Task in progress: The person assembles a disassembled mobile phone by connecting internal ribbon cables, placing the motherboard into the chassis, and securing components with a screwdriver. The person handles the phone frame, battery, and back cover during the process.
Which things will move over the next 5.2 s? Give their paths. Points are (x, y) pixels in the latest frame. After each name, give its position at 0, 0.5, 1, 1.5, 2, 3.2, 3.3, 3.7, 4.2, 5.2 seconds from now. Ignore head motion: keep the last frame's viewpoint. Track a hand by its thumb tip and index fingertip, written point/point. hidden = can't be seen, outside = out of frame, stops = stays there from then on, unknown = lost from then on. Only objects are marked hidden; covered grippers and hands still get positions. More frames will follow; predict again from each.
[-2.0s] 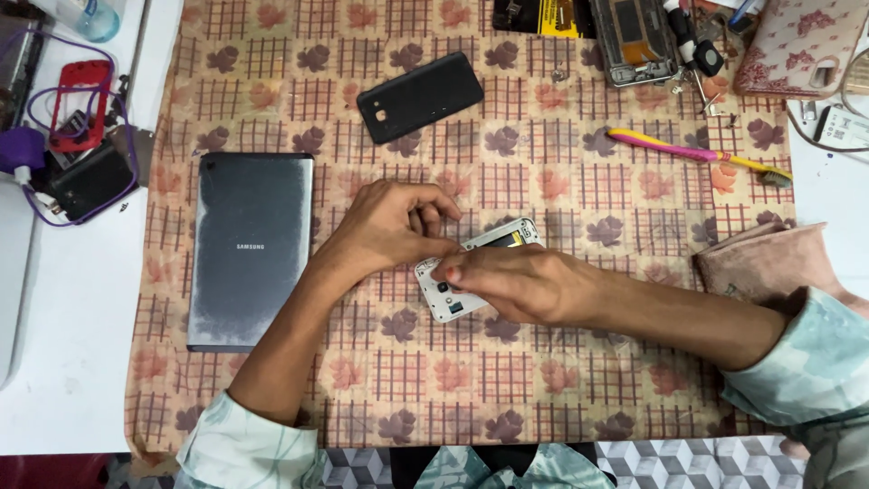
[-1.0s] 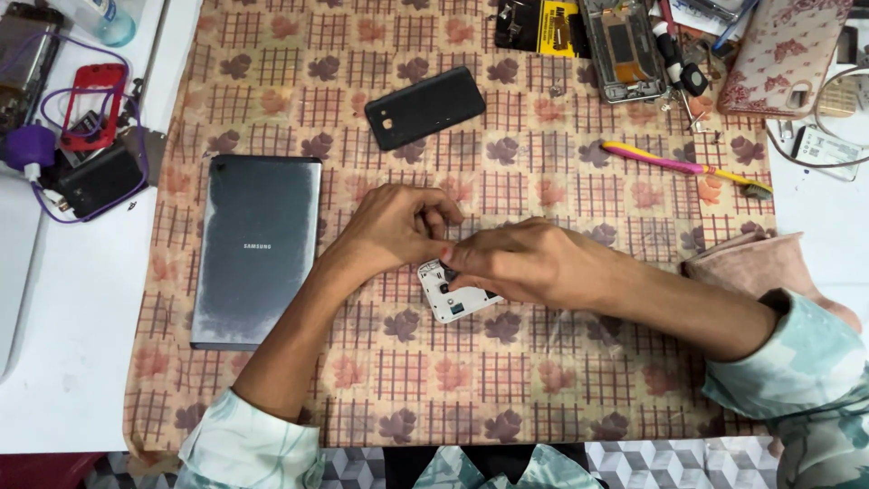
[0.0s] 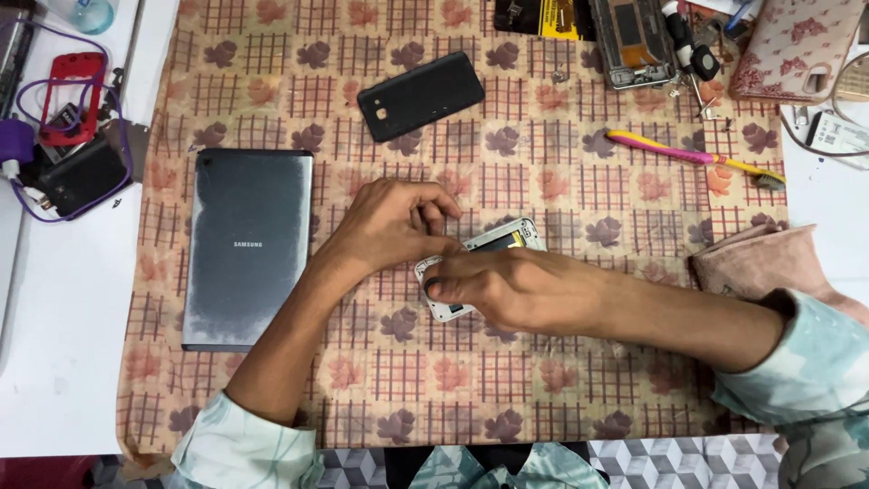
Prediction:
black and green precision screwdriver: (433, 285) (443, 298) (446, 287) (454, 281) (431, 300) (449, 255) (451, 254) (446, 268) (430, 283) (420, 252)
right hand: (463, 286)/(459, 268) (458, 282)/(455, 291) (467, 279)/(449, 283) (463, 293)/(460, 273) (467, 312)/(436, 307) (464, 264)/(479, 235) (462, 275)/(474, 238) (461, 282)/(487, 260) (464, 278)/(442, 267) (444, 273)/(453, 261)

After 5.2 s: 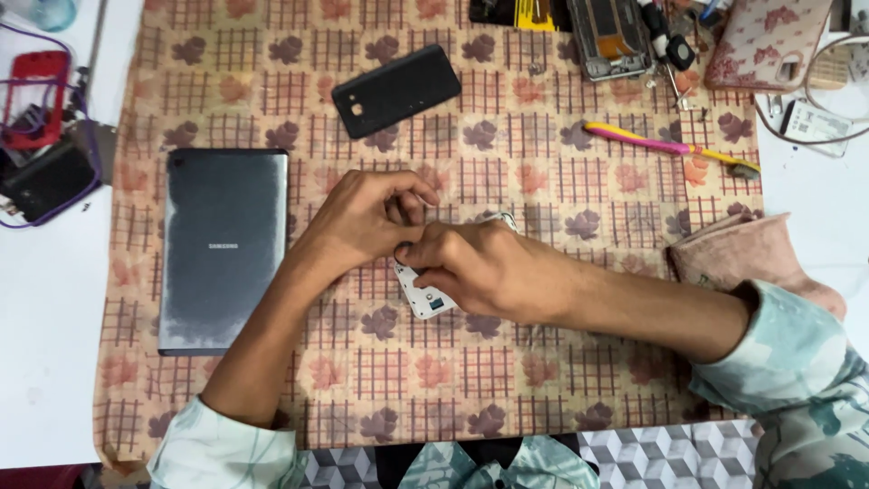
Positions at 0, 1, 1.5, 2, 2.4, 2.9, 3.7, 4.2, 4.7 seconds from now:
black and green precision screwdriver: (403, 253) (391, 264) (406, 235) (387, 250) (396, 288) (386, 316) (387, 323) (380, 323) (395, 254)
left hand: (432, 240)/(430, 208) (411, 104)/(416, 93) (396, 92)/(396, 90) (403, 96)/(421, 86) (394, 97)/(405, 93) (380, 99)/(409, 89) (415, 93)/(416, 90) (402, 81)/(399, 91) (378, 172)/(384, 172)
right hand: (428, 273)/(436, 261) (450, 261)/(404, 262) (434, 262)/(429, 237) (464, 263)/(421, 251) (434, 277)/(413, 276) (429, 290)/(394, 308) (428, 309)/(388, 319) (432, 304)/(391, 320) (445, 255)/(409, 238)

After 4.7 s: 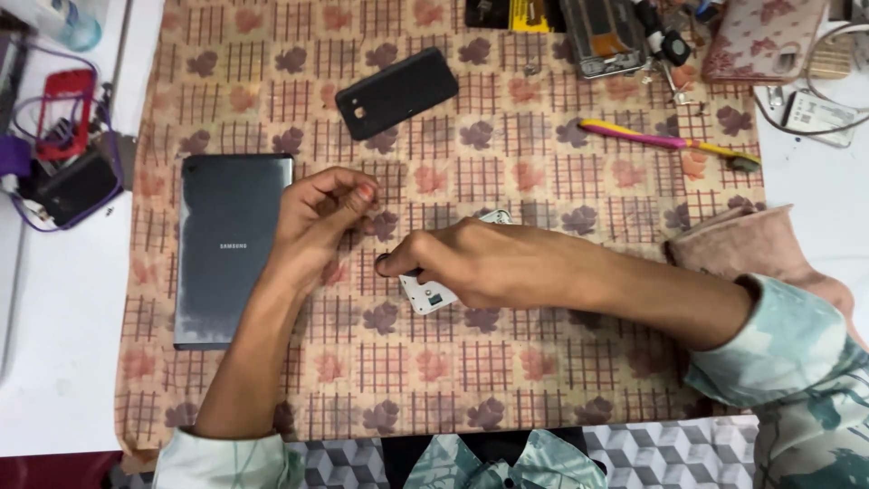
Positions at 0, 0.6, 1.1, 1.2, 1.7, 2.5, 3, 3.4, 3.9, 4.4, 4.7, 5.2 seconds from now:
black and green precision screwdriver: (384, 265) (398, 251) (447, 182) (449, 182) (441, 192) (437, 198) (435, 204) (417, 232) (416, 266) (415, 276) (415, 279) (416, 289)
left hand: (370, 189)/(376, 189) (366, 223)/(373, 218) (393, 242)/(397, 243) (393, 243)/(399, 246) (403, 252)/(409, 255) (402, 254)/(410, 252) (405, 252)/(413, 252) (401, 259)/(409, 255) (390, 220)/(406, 230) (399, 229)/(409, 233) stops
right hand: (434, 264)/(395, 250) (411, 271)/(418, 247) (437, 197)/(486, 139) (440, 206)/(486, 142) (434, 215)/(471, 152) (435, 222)/(469, 166) (430, 223)/(461, 164) (416, 245)/(443, 206) (423, 285)/(430, 237) (423, 290)/(428, 251) (425, 292)/(429, 254) (424, 296)/(428, 262)

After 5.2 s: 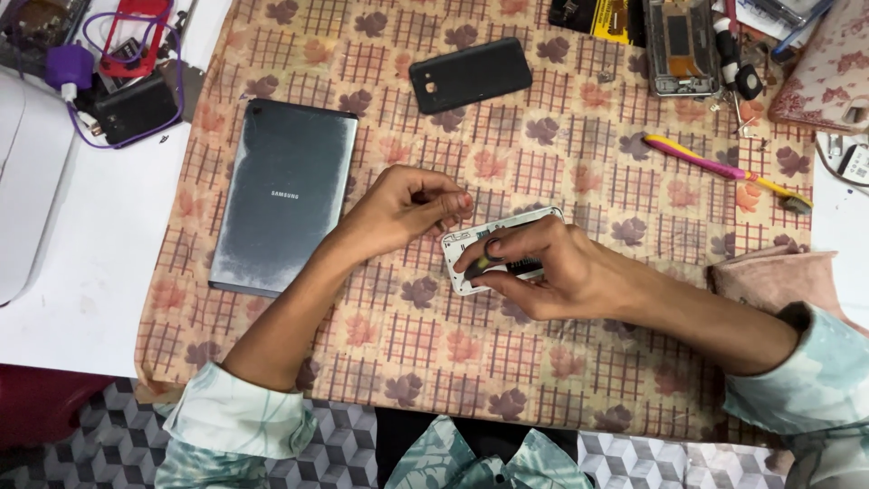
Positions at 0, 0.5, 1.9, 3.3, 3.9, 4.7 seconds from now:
black and green precision screwdriver: (482, 262) (514, 257) (517, 241) (516, 241) (502, 269) (474, 277)
left hand: (467, 202)/(470, 209) (468, 206)/(469, 211) (468, 213)/(470, 216) (470, 235)/(474, 225) (469, 250)/(473, 225) (466, 253)/(475, 230)
right hand: (485, 272)/(506, 238) (512, 265)/(510, 231) (513, 258)/(530, 223) (517, 254)/(529, 219) (494, 277)/(495, 256) (483, 293)/(462, 275)

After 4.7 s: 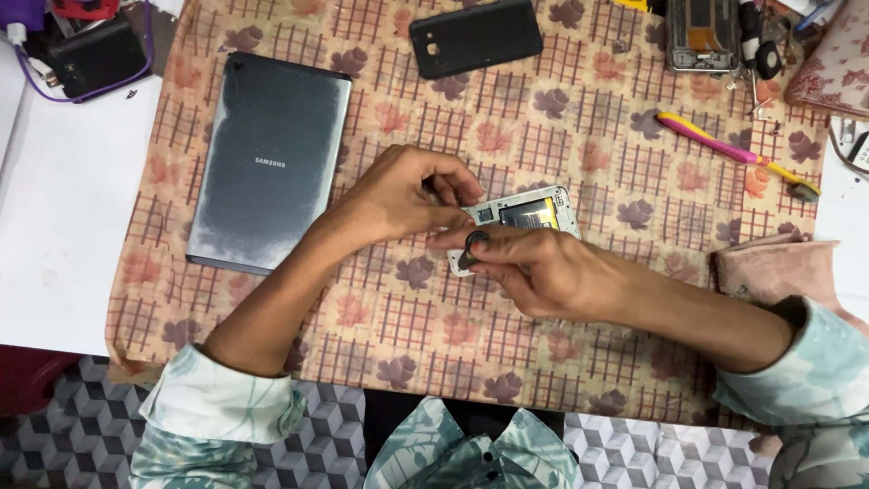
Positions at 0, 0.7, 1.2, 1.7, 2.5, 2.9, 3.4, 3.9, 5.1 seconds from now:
black and green precision screwdriver: (472, 250) (480, 258) (462, 277) (466, 249) (473, 283) (474, 283) (461, 290) (468, 247) (427, 287)
left hand: (465, 224)/(475, 199) (469, 231)/(474, 201) (472, 229)/(476, 201) (472, 228)/(478, 202) (477, 225)/(481, 202) (475, 227)/(479, 204) (479, 222)/(482, 200) (477, 214)/(476, 198) (479, 47)/(499, 40)
right hand: (481, 267)/(461, 248) (473, 290)/(484, 242) (476, 269)/(468, 267) (484, 258)/(476, 233) (493, 273)/(486, 285) (480, 273)/(481, 280) (486, 281)/(496, 275) (465, 283)/(491, 255) (481, 288)/(429, 291)

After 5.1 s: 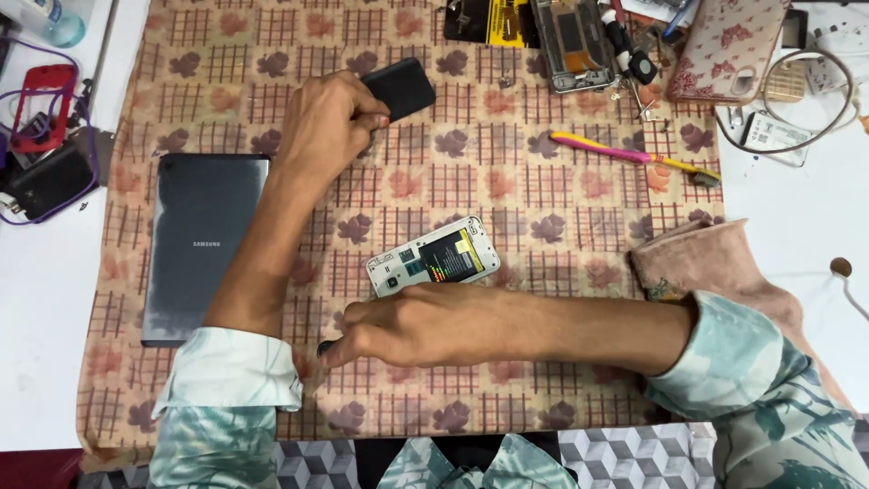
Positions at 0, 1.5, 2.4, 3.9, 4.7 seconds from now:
black and green precision screwdriver: (329, 349) (334, 328) (351, 361) (344, 349) (340, 350)
left hand: (369, 115)/(385, 106) (384, 146)/(385, 140) (383, 148)/(371, 136) (363, 141)/(372, 133) (361, 157)/(364, 144)
right hand: (371, 343)/(342, 350) (376, 313)/(345, 318) (393, 364)/(343, 368) (391, 341)/(360, 340) (391, 342)/(355, 344)

